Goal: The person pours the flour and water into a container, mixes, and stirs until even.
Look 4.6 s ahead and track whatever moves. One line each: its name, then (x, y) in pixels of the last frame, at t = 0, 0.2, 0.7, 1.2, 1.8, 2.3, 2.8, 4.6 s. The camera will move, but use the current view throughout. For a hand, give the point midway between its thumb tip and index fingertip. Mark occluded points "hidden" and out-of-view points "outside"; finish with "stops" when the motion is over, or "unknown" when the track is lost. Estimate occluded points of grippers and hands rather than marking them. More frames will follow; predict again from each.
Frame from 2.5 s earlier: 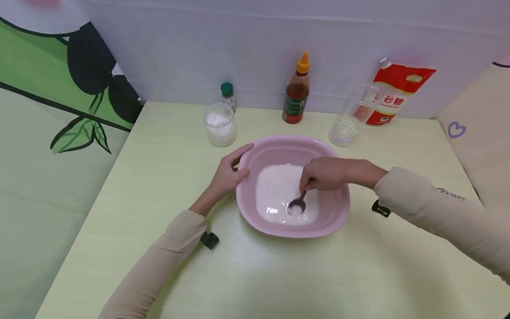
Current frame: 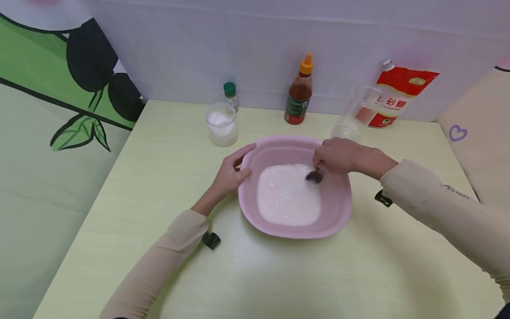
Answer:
small dark spoon: (316, 174) (296, 163) (289, 209) (303, 168) (282, 209) (305, 172) (280, 201) (311, 173)
right hand: (310, 167) (294, 160) (289, 199) (301, 163) (282, 202) (302, 166) (280, 192) (308, 167)

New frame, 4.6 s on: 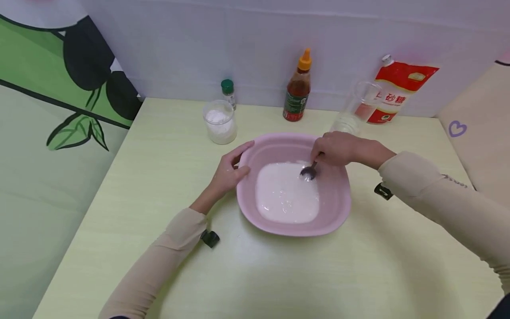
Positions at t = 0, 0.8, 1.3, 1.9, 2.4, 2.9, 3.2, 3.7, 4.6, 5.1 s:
small dark spoon: (310, 170) (284, 207) (310, 171) (271, 192) (310, 175) (270, 166) (270, 202) (304, 175) (312, 189) (278, 182)
right hand: (307, 164) (284, 198) (305, 161) (273, 188) (307, 169) (269, 170) (272, 197) (302, 173) (307, 180) (283, 179)

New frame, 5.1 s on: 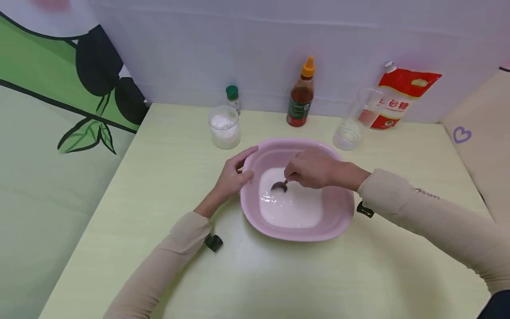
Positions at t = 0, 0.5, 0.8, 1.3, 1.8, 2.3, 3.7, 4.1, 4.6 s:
small dark spoon: (281, 185) (316, 196) (303, 170) (278, 200) (307, 187) (275, 197) (285, 214) (309, 196) (280, 181)
right hand: (287, 182) (313, 186) (305, 167) (281, 195) (309, 179) (279, 192) (290, 207) (309, 188) (283, 181)

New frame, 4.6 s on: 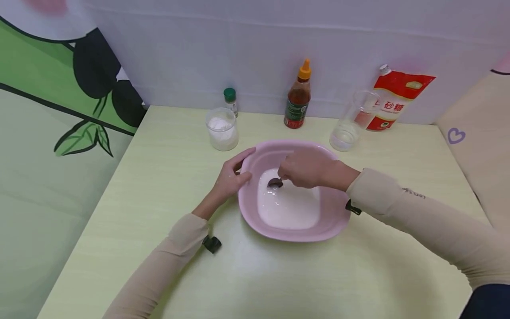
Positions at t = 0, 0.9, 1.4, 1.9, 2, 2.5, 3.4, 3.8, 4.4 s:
small dark spoon: (277, 182) (290, 175) (278, 196) (301, 170) (291, 169) (279, 202) (272, 184) (298, 200) (290, 169)
right hand: (280, 182) (293, 175) (282, 192) (302, 168) (294, 169) (281, 197) (277, 184) (298, 189) (290, 168)

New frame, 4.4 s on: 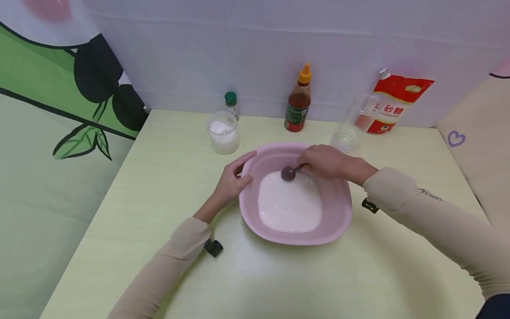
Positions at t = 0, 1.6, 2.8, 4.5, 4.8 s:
small dark spoon: (292, 172) (321, 203) (309, 214) (294, 181) (299, 186)
right hand: (291, 171) (316, 192) (304, 199) (299, 176) unknown

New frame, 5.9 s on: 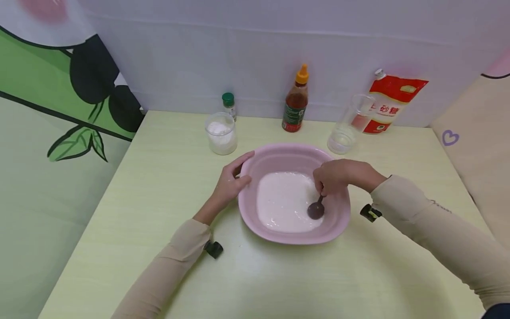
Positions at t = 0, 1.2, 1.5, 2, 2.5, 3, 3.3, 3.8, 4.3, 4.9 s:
small dark spoon: (318, 206) (295, 216) (281, 197) (306, 187) (277, 201) (302, 178) (307, 215) (274, 193) (313, 194) (273, 185)
right hand: (314, 191) (295, 200) (286, 188) (308, 177) (284, 191) (305, 170) (305, 196) (283, 187) (309, 180) (283, 182)

